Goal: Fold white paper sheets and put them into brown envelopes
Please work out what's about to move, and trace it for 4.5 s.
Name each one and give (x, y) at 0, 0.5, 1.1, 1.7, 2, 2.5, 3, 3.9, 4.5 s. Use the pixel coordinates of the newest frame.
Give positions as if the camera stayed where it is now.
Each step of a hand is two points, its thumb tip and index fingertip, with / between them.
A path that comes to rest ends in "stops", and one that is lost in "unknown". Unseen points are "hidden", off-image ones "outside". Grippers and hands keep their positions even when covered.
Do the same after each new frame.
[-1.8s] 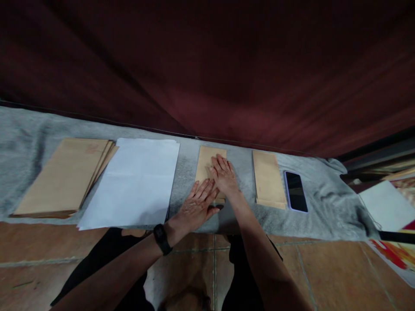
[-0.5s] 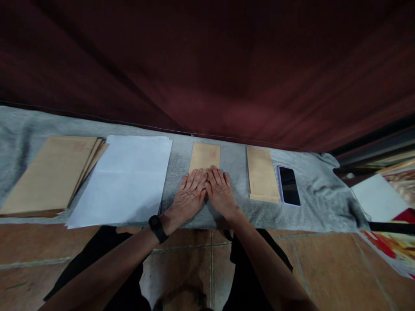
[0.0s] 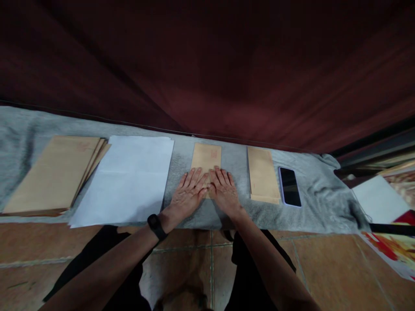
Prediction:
brown envelope: (206, 169) (206, 169) (206, 169) (206, 170) (206, 169) (205, 170) (204, 170) (208, 155) (206, 152)
left hand: (205, 190)/(207, 175) (204, 190)/(207, 175) (201, 189)/(204, 174) (197, 184)/(196, 168) (197, 181)/(194, 168) (198, 184)/(191, 165) (194, 174)/(189, 173) (211, 181)/(206, 170) (211, 171)/(205, 166)
right hand: (210, 185)/(211, 171) (211, 184)/(211, 171) (207, 184)/(208, 170) (213, 178)/(217, 165) (215, 177)/(219, 169) (221, 176)/(219, 174) (220, 172)/(215, 171) (224, 176)/(223, 167) (216, 185)/(211, 168)

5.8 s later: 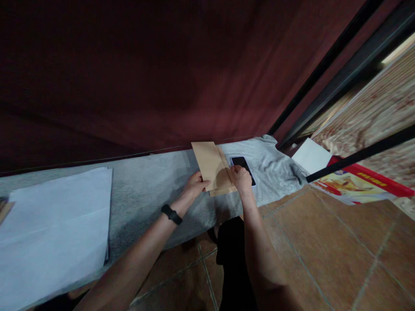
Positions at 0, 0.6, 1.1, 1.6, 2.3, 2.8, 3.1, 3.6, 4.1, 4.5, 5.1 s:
brown envelope: (211, 166) (215, 169) (216, 170) stops
white paper sheet: (55, 229) (55, 229) (55, 229) (55, 229) (55, 229) (55, 229) (55, 229) (55, 229) (55, 229) (55, 229) (45, 239)
left hand: (212, 182)/(209, 179) (213, 185)/(209, 180) (215, 187)/(210, 181) (211, 191)/(212, 182) (214, 193)/(211, 178) (213, 197)/(215, 185) (212, 197)/(215, 187) (213, 197)/(216, 187) (208, 204)/(210, 189) (136, 203)/(122, 190) (105, 210)/(97, 208)
right hand: (233, 170)/(231, 172) (231, 174)/(231, 177) (231, 175)/(232, 179) (228, 177)/(230, 180) (230, 176)/(231, 180) (230, 177)/(231, 180) (229, 177)/(232, 179) (224, 177)/(222, 178) (221, 177)/(223, 178) (197, 184)/(194, 180) (180, 192)/(175, 190)

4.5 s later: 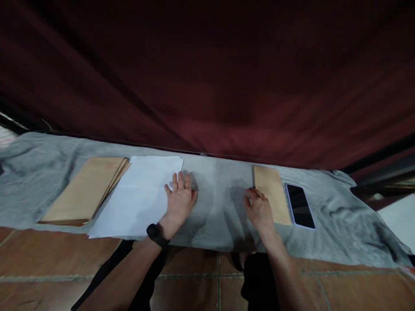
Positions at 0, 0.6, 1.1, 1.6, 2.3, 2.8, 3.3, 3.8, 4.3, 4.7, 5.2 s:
white paper sheet: (143, 194) (140, 194) (157, 198) (206, 205) (215, 199) stops
left hand: (194, 193)/(187, 178) (173, 189)/(168, 185) (183, 189)/(185, 188) (224, 201)/(223, 199) (202, 193)/(200, 183) (212, 200)/(212, 187) (214, 204)/(215, 189) (211, 204)/(212, 189) (205, 203)/(201, 188) (204, 206)/(202, 188) (207, 216)/(210, 198)
right hand: (247, 197)/(244, 192) (228, 198)/(224, 195) (226, 194)/(222, 192) (231, 190)/(228, 190) (239, 183)/(236, 178) (240, 182)/(241, 175) (224, 187)/(224, 176) (215, 197)/(216, 184) (220, 198)/(224, 184) (219, 204)/(223, 188) (210, 212)/(214, 196)

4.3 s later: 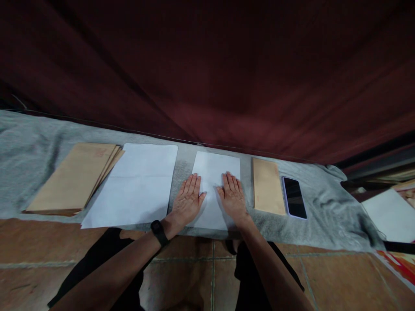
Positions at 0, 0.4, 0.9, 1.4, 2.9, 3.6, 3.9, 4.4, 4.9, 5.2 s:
left hand: (204, 194)/(199, 179) (203, 196)/(201, 178) (205, 206)/(209, 189) (203, 201)/(200, 185) (204, 169)/(201, 157) (207, 197)/(208, 182) (203, 199)/(204, 183) (208, 229)/(218, 205) (193, 225)/(214, 211) (194, 212)/(203, 211)
right hand: (219, 189)/(224, 175) (218, 194)/(223, 179) (209, 203)/(213, 187) (219, 197)/(227, 183) (229, 170)/(237, 163) (221, 198)/(224, 183) (227, 198)/(229, 184) (230, 199)/(230, 185) (237, 201)/(230, 188) (249, 210)/(230, 199)

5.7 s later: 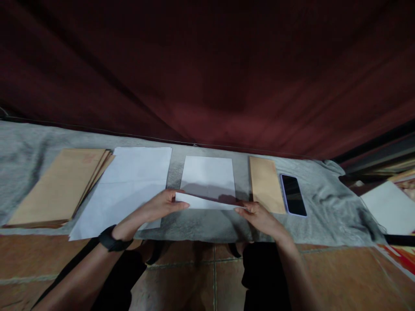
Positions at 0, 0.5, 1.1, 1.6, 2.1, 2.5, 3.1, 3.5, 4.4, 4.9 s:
white paper sheet: (208, 186) (211, 186) (210, 181) (210, 179) (211, 179) (212, 178) (210, 181) stops
left hand: (190, 206)/(190, 206) (188, 198)/(188, 199) (189, 183)/(182, 190) (192, 176)/(186, 184) (189, 177)/(185, 184) (189, 176)/(187, 183) (187, 179)/(185, 184) (187, 179)/(184, 182) (187, 178)/(183, 175) (215, 187)/(212, 173)
right hand: (236, 210)/(232, 215) (235, 196)/(235, 206) (234, 186)/(234, 192) (234, 181)/(234, 185) (236, 177)/(234, 182) (236, 177)/(235, 181) (235, 181)/(237, 183) (235, 180)/(239, 179) (208, 187)/(212, 174) (212, 188)/(211, 175)

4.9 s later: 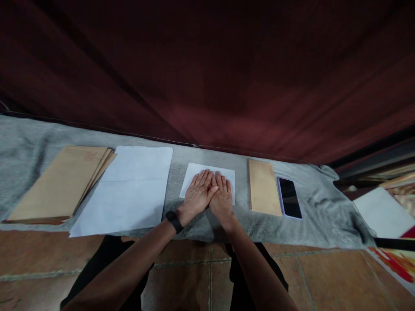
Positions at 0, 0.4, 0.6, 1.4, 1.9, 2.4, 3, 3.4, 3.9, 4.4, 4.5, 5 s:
left hand: (215, 188)/(212, 174) (204, 182)/(201, 170) (201, 180)/(198, 168) (209, 184)/(212, 172) (207, 181)/(207, 169) (203, 179)/(200, 167) (204, 183)/(202, 170) (209, 191)/(210, 178) (206, 189)/(205, 175) stops
right hand: (211, 189)/(211, 176) (220, 184)/(224, 174) (224, 184)/(230, 174) (209, 180)/(211, 170) (213, 181)/(218, 170) (219, 181)/(227, 171) (221, 185)/(227, 173) (214, 190)/(218, 177) (223, 187)/(231, 176) (228, 186)/(232, 177) (229, 186)/(232, 176) (231, 183)/(238, 173)

